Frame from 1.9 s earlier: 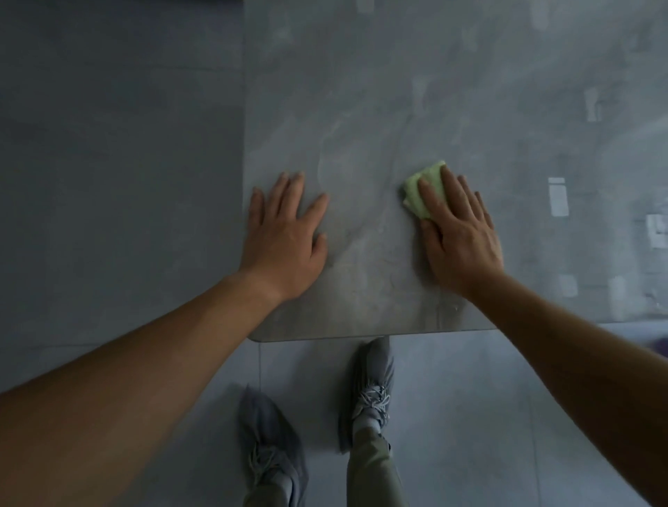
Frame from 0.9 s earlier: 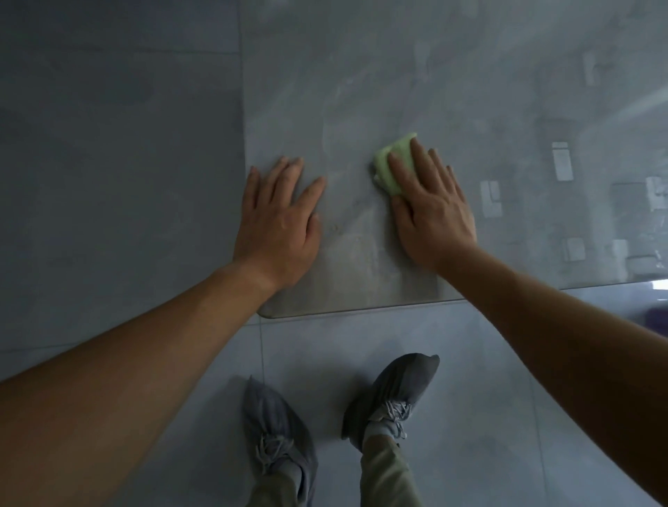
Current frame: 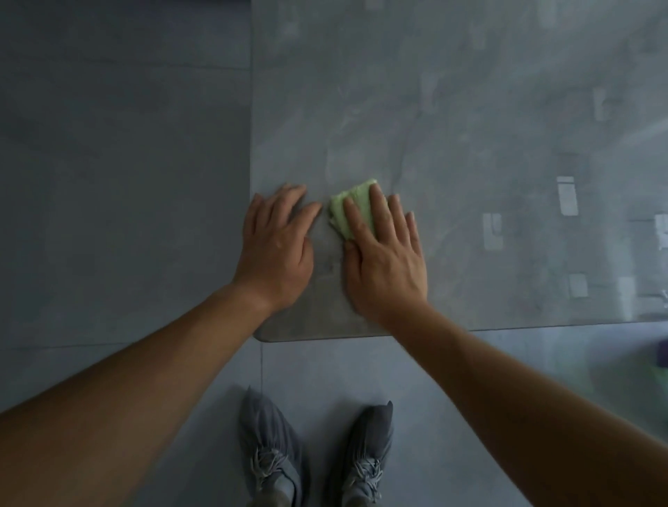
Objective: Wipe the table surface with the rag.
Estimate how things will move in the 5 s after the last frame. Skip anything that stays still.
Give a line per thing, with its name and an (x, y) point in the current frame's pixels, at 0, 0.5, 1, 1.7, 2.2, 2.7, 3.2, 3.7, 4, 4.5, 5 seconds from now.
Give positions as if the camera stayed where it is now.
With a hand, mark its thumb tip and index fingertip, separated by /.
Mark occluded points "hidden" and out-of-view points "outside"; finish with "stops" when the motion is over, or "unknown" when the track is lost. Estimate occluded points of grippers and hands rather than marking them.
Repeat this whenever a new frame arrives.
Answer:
light green rag: (356, 210) (365, 166) (373, 88) outside outside outside (335, 29) (305, 17) (325, 67) (374, 97) (327, 88)
left hand: (301, 236)/(312, 206) (301, 196)/(304, 165) (312, 81)/(298, 48) (315, 54)/(295, 23) (310, 54)/(294, 21) (304, 67)/(284, 32) (312, 102)/(294, 65) (310, 122)/(294, 88) (310, 137)/(295, 103) (315, 167)/(298, 133) (309, 221)/(291, 181)
right hand: (349, 241)/(349, 200) (366, 199)/(358, 161) (388, 113)/(370, 80) outside outside (320, 11)/outside (351, 53)/(331, 24) (325, 38)/(300, 12) (344, 95)/(319, 64) (387, 120)/(369, 90) (334, 112)/(321, 76)

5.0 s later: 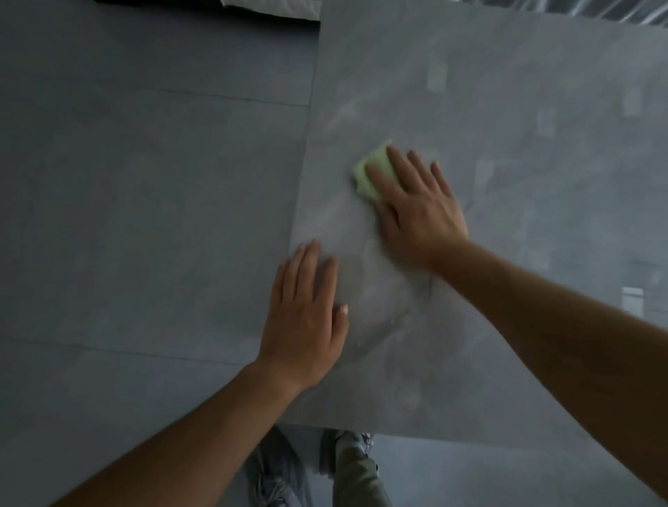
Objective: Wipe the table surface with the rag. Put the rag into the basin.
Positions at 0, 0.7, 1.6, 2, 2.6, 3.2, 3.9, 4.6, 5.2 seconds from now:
light green rag: (377, 175) (317, 250) (342, 300) (317, 343) (387, 350) (513, 346) (620, 406) outside outside
left hand: (340, 306)/(328, 262) (325, 349)/(320, 307) (301, 373)/(293, 328) (298, 386)/(278, 327) (348, 274)/(349, 225) (356, 263)/(360, 229) (540, 368)/(535, 342) outside outside
right hand: (380, 199)/(372, 161) (337, 275)/(312, 245) (337, 331)/(337, 288) (324, 378)/(310, 336) (377, 383)/(380, 337) (494, 372)/(509, 329) (617, 398)/(653, 364) outside outside

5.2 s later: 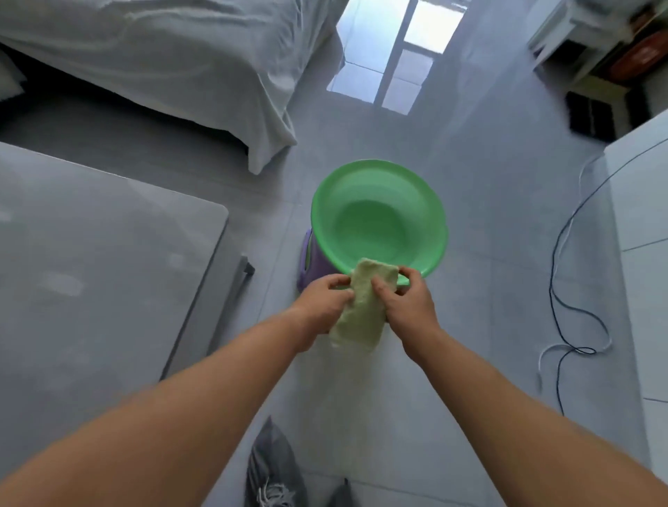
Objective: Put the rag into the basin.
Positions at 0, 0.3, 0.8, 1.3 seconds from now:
light green rag: (365, 303) (373, 266) (371, 275) (367, 278)
left hand: (354, 296)/(362, 285) (356, 266)/(359, 252) (362, 285)/(366, 250) (363, 282)/(363, 251)
right hand: (373, 280)/(387, 269) (361, 268)/(377, 246) (366, 295)/(382, 248) (366, 289)/(373, 252)

